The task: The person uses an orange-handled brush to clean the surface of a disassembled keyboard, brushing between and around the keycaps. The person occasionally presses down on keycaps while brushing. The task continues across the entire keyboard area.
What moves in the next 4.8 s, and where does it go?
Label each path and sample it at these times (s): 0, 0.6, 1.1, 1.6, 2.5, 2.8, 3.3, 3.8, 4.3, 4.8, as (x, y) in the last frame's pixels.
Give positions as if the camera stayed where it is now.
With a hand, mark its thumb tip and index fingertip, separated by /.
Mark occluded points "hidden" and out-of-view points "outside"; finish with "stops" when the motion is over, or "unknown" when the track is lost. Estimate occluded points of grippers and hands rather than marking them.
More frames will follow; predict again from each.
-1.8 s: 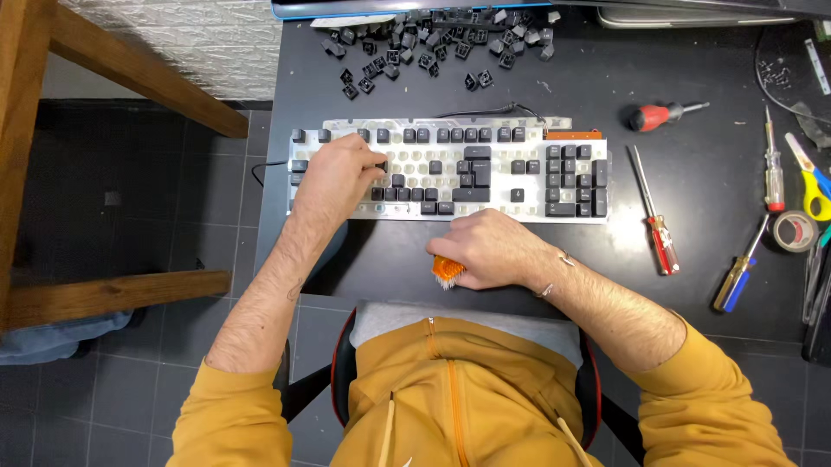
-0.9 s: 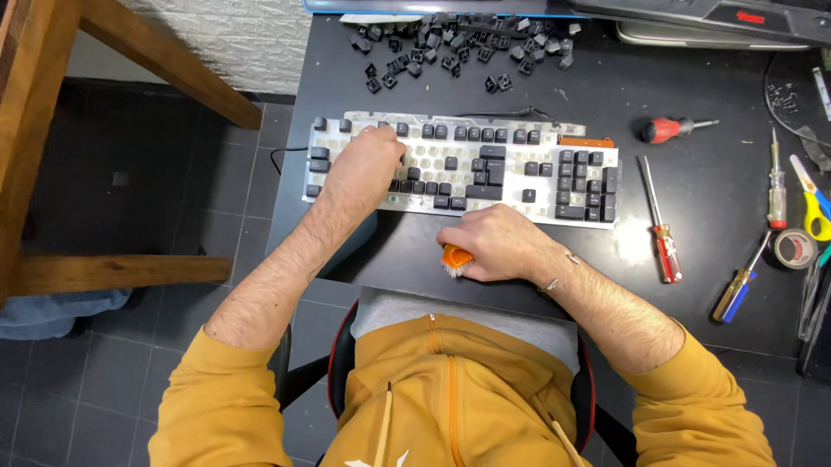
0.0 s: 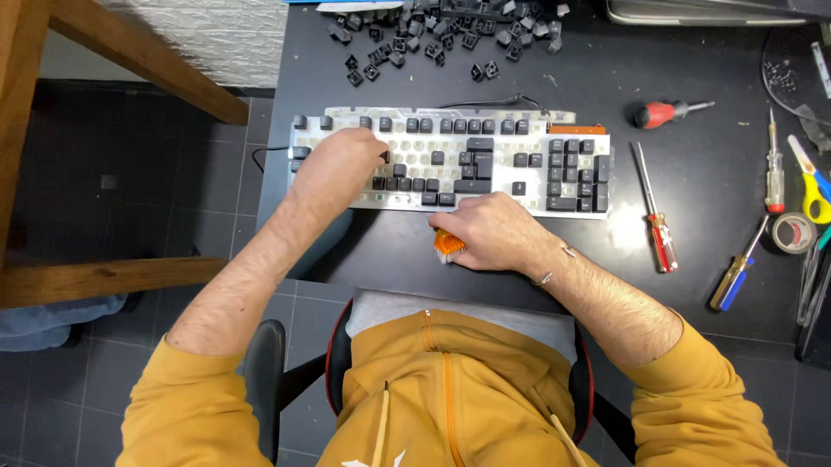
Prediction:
orange brush with white bristles: (449, 244) (447, 245) (447, 249) (456, 239) (494, 199) (518, 141) (529, 119) (545, 109) (513, 130) (540, 104)
black keycap: hidden hidden hidden hidden (465, 90) (473, 115) (488, 137) (482, 129) (471, 115) (480, 137)
left hand: (379, 158)/(372, 164) (370, 151)/(375, 152) (383, 142)/(386, 139) (489, 43)/(509, 21) (473, 98)/(481, 75) (476, 122)/(475, 103) (494, 140)/(491, 131) (487, 135)/(477, 119) (468, 123)/(465, 106) (477, 145)/(479, 124)
right hand: (454, 249)/(441, 226) (456, 246)/(441, 224) (455, 253)/(441, 230) (449, 249)/(449, 220) (473, 222)/(466, 178) (500, 146)/(521, 136) (507, 143)/(513, 148) (516, 138)/(525, 141) (488, 158)/(499, 162) (512, 129)/(524, 142)

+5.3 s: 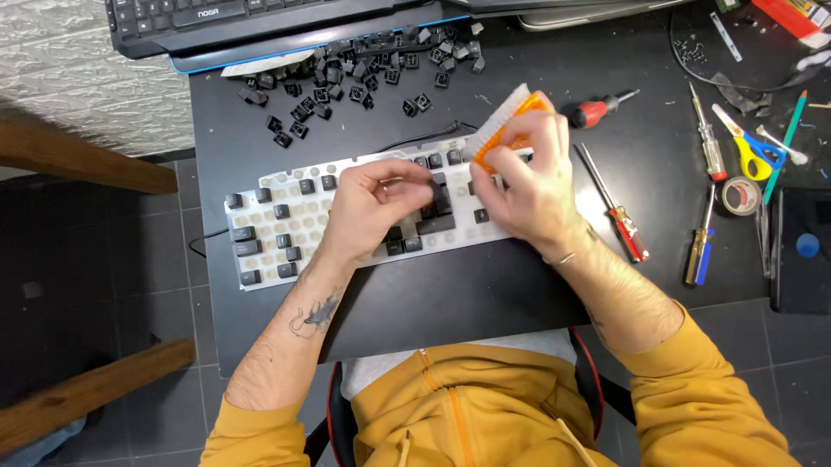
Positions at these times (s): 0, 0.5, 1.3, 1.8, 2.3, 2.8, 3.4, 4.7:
orange brush with white bristles: (508, 127) (458, 203) (499, 152) (459, 186) (443, 204) (484, 162) (490, 152) (474, 184)
left hand: (432, 195)/(427, 170) (441, 199)/(434, 174) (426, 187)/(424, 174) (439, 201)/(440, 189) (434, 193)/(438, 184) (436, 191)/(439, 170) (437, 199)/(444, 177) (436, 197)/(437, 173)
right hand: (477, 156)/(494, 168) (448, 228)/(461, 233) (475, 184)/(494, 194) (448, 221)/(465, 221) (431, 242)/(445, 243) (472, 189)/(487, 199) (473, 174)/(489, 188) (470, 213)/(479, 218)

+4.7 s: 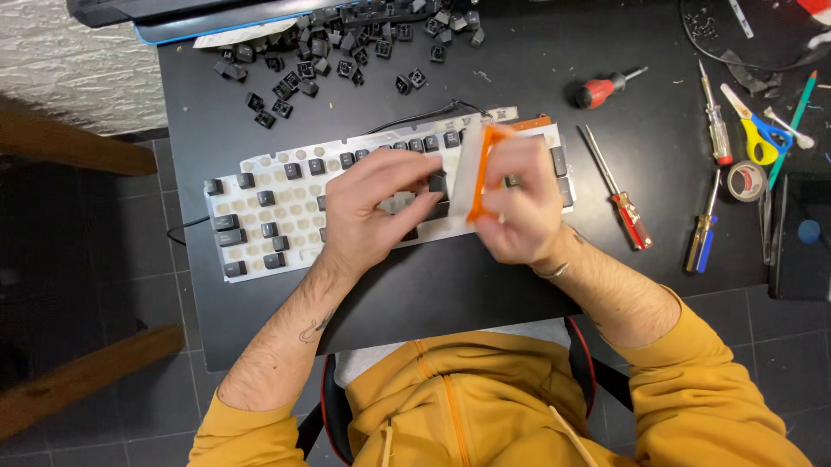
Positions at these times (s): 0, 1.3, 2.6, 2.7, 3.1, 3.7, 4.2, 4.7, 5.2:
orange brush with white bristles: (478, 171) (433, 185) (488, 131) (481, 139) (451, 172) (456, 172) (494, 138) (484, 161) (422, 235)
black keycap: (438, 182) (418, 156) (418, 173) (392, 138) (315, 106) (385, 136) (421, 173) (421, 164) (404, 153)
left hand: (436, 185)/(439, 160) (415, 164)/(414, 143) (410, 172)/(415, 160) (382, 144)/(392, 126) (289, 92)/(319, 91) (388, 146)/(356, 96) (417, 176)/(401, 144) (425, 174)/(420, 150) (398, 156)/(393, 139)
right hand: (473, 203)/(482, 208) (420, 214)/(434, 219) (463, 163)/(485, 178) (455, 173)/(477, 182) (437, 202)/(455, 208) (439, 213)/(452, 205) (478, 163)/(490, 183) (458, 200)/(476, 207) (417, 273)/(433, 265)

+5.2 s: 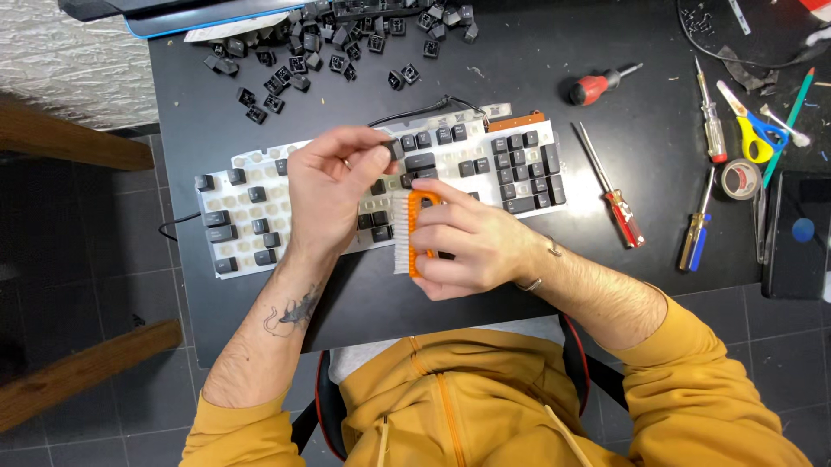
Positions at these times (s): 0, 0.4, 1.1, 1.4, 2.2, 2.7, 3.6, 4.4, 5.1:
orange brush with white bristles: (412, 232) (443, 183) (426, 198) (432, 197) (432, 208) (462, 155) (426, 190) (425, 200) (423, 199)
black keycap: (393, 149) (402, 159) (410, 159) (379, 135) (395, 148) (417, 167) (397, 138) (371, 132) (370, 144)
left hand: (387, 152)/(383, 135) (402, 163)/(400, 140) (407, 166)/(407, 146) (382, 144)/(372, 121) (396, 156)/(390, 140) (413, 172)/(417, 165) (408, 166)/(391, 126) (381, 140)/(372, 110) (389, 148)/(370, 127)
right hand: (407, 270)/(423, 262) (426, 217)/(445, 219) (416, 245)/(434, 240) (419, 234)/(435, 230) (426, 251)/(439, 240) (455, 189)/(466, 200) (414, 222)/(434, 222) (409, 238)/(426, 231) (406, 236)/(426, 231)

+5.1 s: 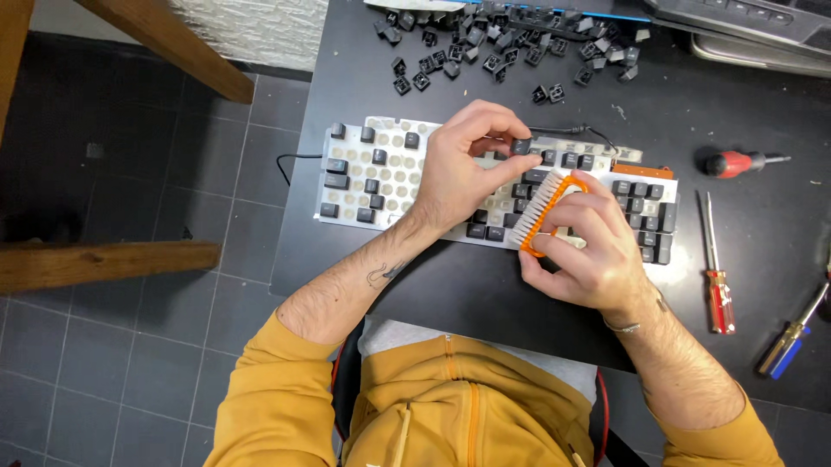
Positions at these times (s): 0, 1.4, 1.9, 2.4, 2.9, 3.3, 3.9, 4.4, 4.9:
black keycap: (521, 145) (523, 143) (343, 198) stops
left hand: (537, 155)/(528, 130) (533, 156)/(524, 124) (352, 206)/(351, 186) (347, 208)/(351, 192) (348, 208)/(350, 191) (350, 210)/(350, 191) (348, 210)/(347, 191) (341, 194)/(343, 185) (339, 199)/(339, 198)

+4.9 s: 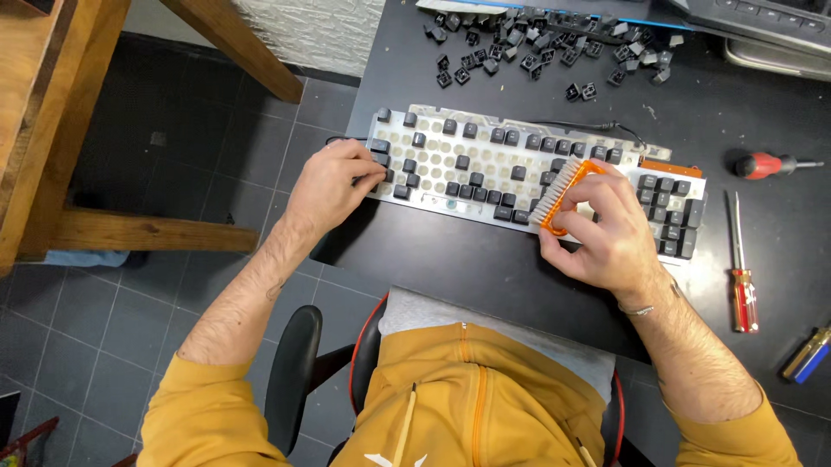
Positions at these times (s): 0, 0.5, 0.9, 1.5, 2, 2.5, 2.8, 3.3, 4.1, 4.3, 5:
orange brush with white bristles: (564, 196) (565, 194) (564, 192) (563, 193) (564, 193) (564, 194) (565, 196) (570, 195) (565, 198) (566, 198) (593, 180)
black keycap: (443, 62) (443, 62) (443, 62) (443, 62) (443, 62) (443, 62) (443, 62) (443, 62) (440, 60) (441, 64) (562, 133)
left hand: (381, 174)/(381, 172) (380, 177)/(380, 177) (381, 178)/(381, 180) (364, 187)/(393, 155) (360, 195)/(387, 164) (360, 190)/(385, 155) (346, 155)/(359, 105) (413, 89)/(423, 54) (428, 72)/(454, 54) (438, 70)/(451, 61) (559, 148)/(564, 127)
right hand: (535, 219)/(558, 225) (537, 220)/(558, 226) (537, 221)/(556, 226) (537, 221)/(556, 226) (537, 220)/(558, 225) (537, 221)/(557, 227) (536, 221)/(557, 226) (539, 222)/(560, 225) (544, 226)/(563, 227) (547, 225)/(564, 228) (565, 208)/(579, 211)

